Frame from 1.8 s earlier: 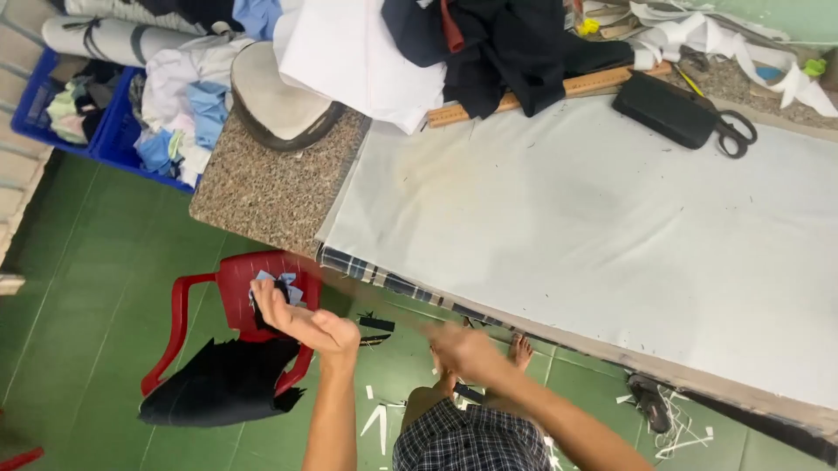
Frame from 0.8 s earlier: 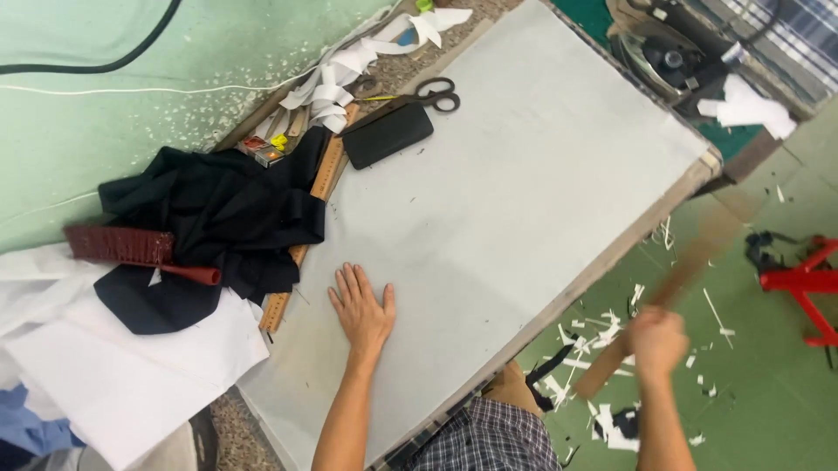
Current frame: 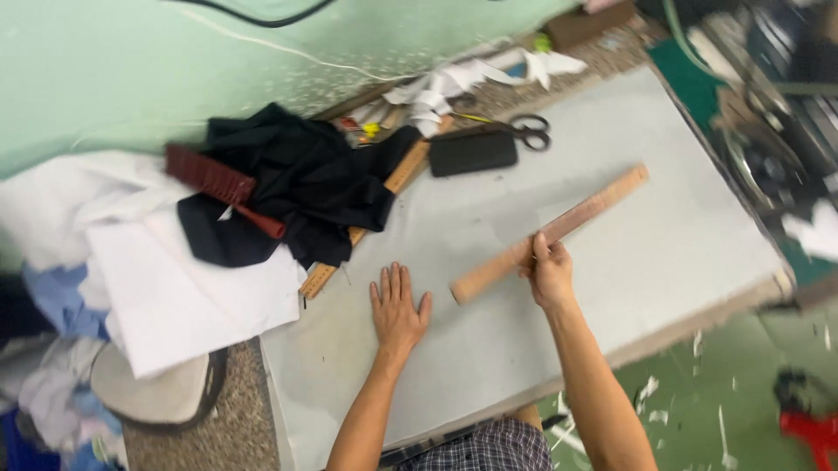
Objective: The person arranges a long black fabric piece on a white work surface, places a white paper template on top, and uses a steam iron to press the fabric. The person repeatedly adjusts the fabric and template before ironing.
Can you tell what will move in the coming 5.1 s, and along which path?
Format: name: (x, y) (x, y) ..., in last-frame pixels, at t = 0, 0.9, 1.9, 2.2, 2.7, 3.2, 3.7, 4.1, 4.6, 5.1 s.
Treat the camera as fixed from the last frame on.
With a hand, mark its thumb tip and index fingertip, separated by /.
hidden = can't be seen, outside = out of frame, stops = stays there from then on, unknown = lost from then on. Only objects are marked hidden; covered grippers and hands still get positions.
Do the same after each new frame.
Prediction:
long brown wooden ruler: (550, 233) (565, 154) stops
short stepped black fabric piece: hidden hidden hidden hidden (443, 321) (415, 329) (416, 332) (429, 329) (404, 335) (441, 316)
long black fabric strip: hidden (362, 184) (567, 277) (510, 282) (415, 316) (513, 283) (488, 309) (474, 301) (401, 290) (352, 296)
left hand: (426, 294)/(402, 269) (362, 330)/(327, 322) (435, 325)/(408, 309) (555, 317)/(528, 296) (371, 349)/(376, 340) (264, 382)/(264, 356) (298, 358)/(298, 343) (284, 323)/(278, 310) (272, 375)/(261, 355) (361, 339)/(307, 347)
right hand: (538, 236)/(535, 242) (379, 193)/(365, 179) (658, 243)/(645, 221) (563, 330)/(528, 282) (539, 241)/(548, 232) (654, 238)/(642, 238) (648, 284)/(637, 269) (588, 239)/(572, 222) (533, 218)/(526, 193) (515, 294)/(521, 286)

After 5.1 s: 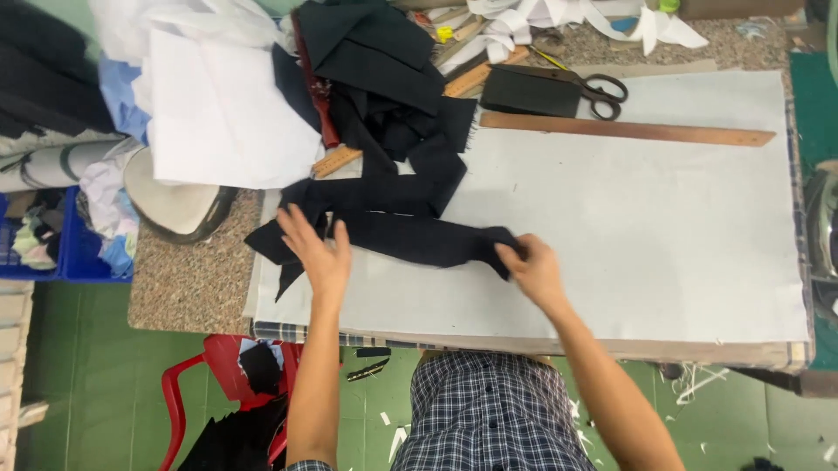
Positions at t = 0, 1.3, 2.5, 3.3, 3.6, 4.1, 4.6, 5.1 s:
short stepped black fabric piece: (426, 242) (512, 260) (504, 263) (553, 254) (549, 262) (549, 262) (507, 261) (541, 264)
left hand: (337, 222)/(286, 205) (407, 269)/(421, 260) (447, 277)/(440, 253) (445, 266)/(462, 263) (437, 283)/(454, 275) (435, 282)/(446, 271) (424, 279)/(424, 267) (431, 278)/(430, 267)
right hand: (501, 248)/(512, 245) (618, 290)/(607, 285) (601, 265)/(621, 253) (674, 292)/(659, 271) (676, 297)/(675, 285) (675, 295)/(680, 285) (533, 264)/(538, 264) (674, 286)/(706, 278)

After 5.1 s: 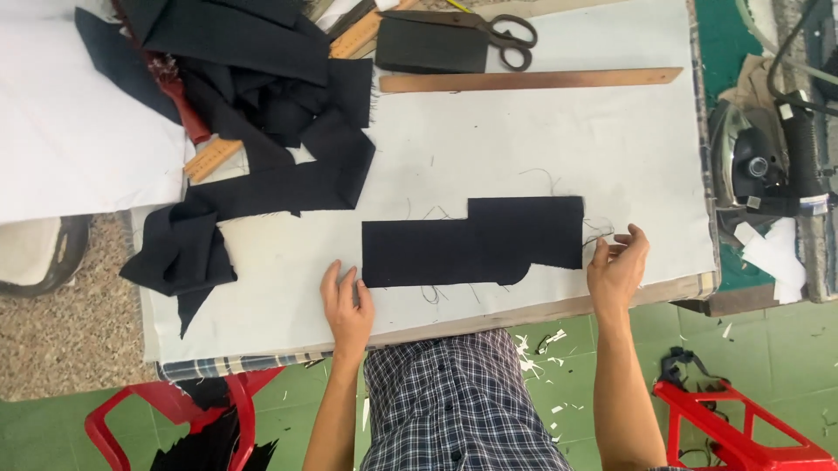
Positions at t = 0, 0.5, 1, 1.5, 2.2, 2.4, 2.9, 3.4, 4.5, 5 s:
short stepped black fabric piece: (474, 243) (474, 243) (474, 243) (476, 240) (480, 243) (475, 246) (475, 246) (474, 243) (468, 238) (217, 315)
left hand: (359, 280)/(356, 269) (361, 282)/(358, 270) (426, 284)/(429, 272) (510, 292)/(506, 269) (420, 269)/(408, 248) (417, 269)/(407, 250) (411, 266)/(401, 248) (388, 263)/(382, 247) (407, 284)/(378, 261) (193, 333)/(193, 338)
right hand: (603, 243)/(632, 231) (597, 256)/(598, 240) (601, 253)/(583, 242) (591, 230)/(580, 211) (409, 208)/(408, 207) (401, 205)/(411, 205) (421, 179)/(420, 160) (575, 235)/(591, 219) (476, 243)/(482, 241) (372, 190)/(380, 182)

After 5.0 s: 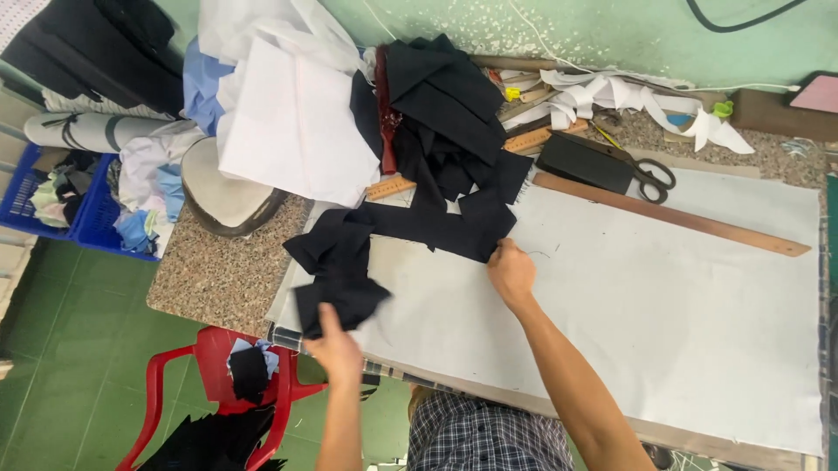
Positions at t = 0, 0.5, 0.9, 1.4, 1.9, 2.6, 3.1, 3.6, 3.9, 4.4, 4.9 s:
short stepped black fabric piece: (340, 302) (324, 174) (361, 165) stops
long black fabric strip: (399, 224) (399, 224) (418, 234) (445, 258) (452, 280) (445, 282) (429, 279) stops
steam iron: outside outside outside outside outside outside outside outside outside (805, 366) (510, 295)
left hand: (332, 305)/(324, 311) (334, 183)/(300, 193) (526, 266)/(524, 269) (513, 318)/(513, 296) (448, 310)/(433, 282) (444, 310)/(437, 279) (449, 314)/(443, 282) (560, 386)/(536, 351) (535, 408)/(508, 377) (448, 364)/(421, 339) (455, 309)/(440, 274)
right hand: (499, 252)/(506, 248) (616, 345)/(619, 336) (617, 348)/(622, 339) (582, 336)/(601, 322) (692, 381)/(700, 377) (583, 369)/(603, 340) (688, 384)/(712, 364) outside outside (802, 342)/(831, 334) (472, 285)/(495, 280)

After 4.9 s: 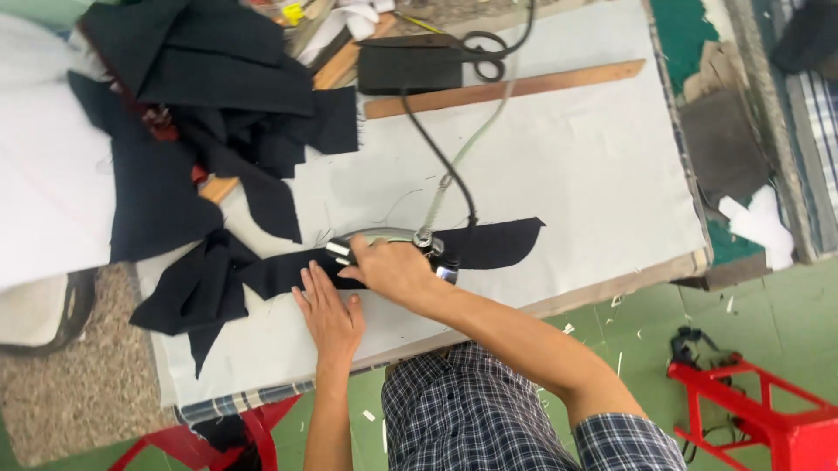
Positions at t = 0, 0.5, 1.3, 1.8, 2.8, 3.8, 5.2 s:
long black fabric strip: (299, 268) (299, 268) (299, 268) (299, 268) (338, 267) (370, 254) (507, 135)
steam iron: (395, 256) (556, 238) (633, 198) (633, 198) (633, 198) (631, 184) (628, 143)
left hand: (354, 293)/(320, 267) (359, 285)/(329, 263) (469, 222)/(457, 208) (409, 219)/(402, 223) (442, 291)/(437, 279) (416, 293)/(391, 269) (224, 201)/(216, 175)
right hand: (348, 273)/(370, 253) (527, 228)/(548, 219) (518, 269)/(523, 242) (490, 282)/(491, 253) (538, 280)/(537, 268) (648, 176)/(655, 150) (728, 177)/(736, 172)

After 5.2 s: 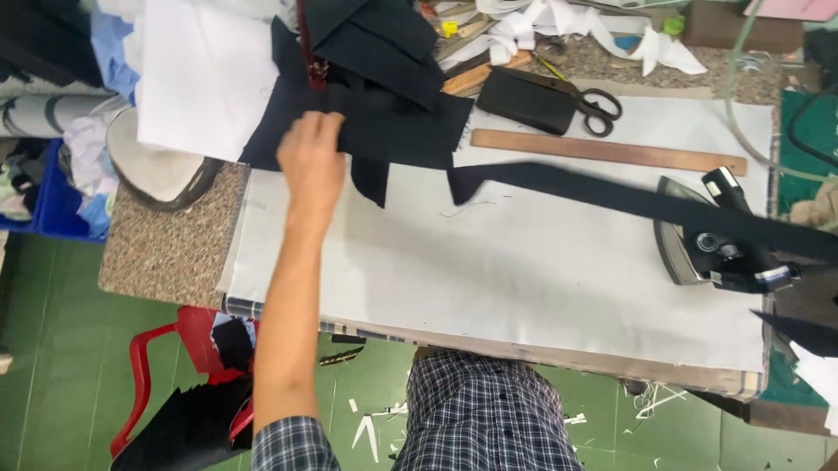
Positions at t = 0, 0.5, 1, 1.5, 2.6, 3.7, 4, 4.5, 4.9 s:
long black fabric strip: (589, 190) (542, 257) (496, 225) (486, 239) (519, 35) (503, 235) stops
left hand: (339, 150)/(345, 127) (406, 301)/(399, 276) (391, 287)/(393, 259) (385, 297)/(380, 268) (358, 136)/(349, 138) (392, 293)/(388, 274) (402, 295)/(397, 271) stops
right hand: (809, 320)/(821, 319) (664, 370)/(709, 363) (517, 271)/(536, 246) (502, 291)/(535, 271) (583, 36)/(592, 28) (519, 276)/(529, 277) (517, 277)/(529, 279) (520, 273)/(528, 275) (528, 273)/(532, 277)

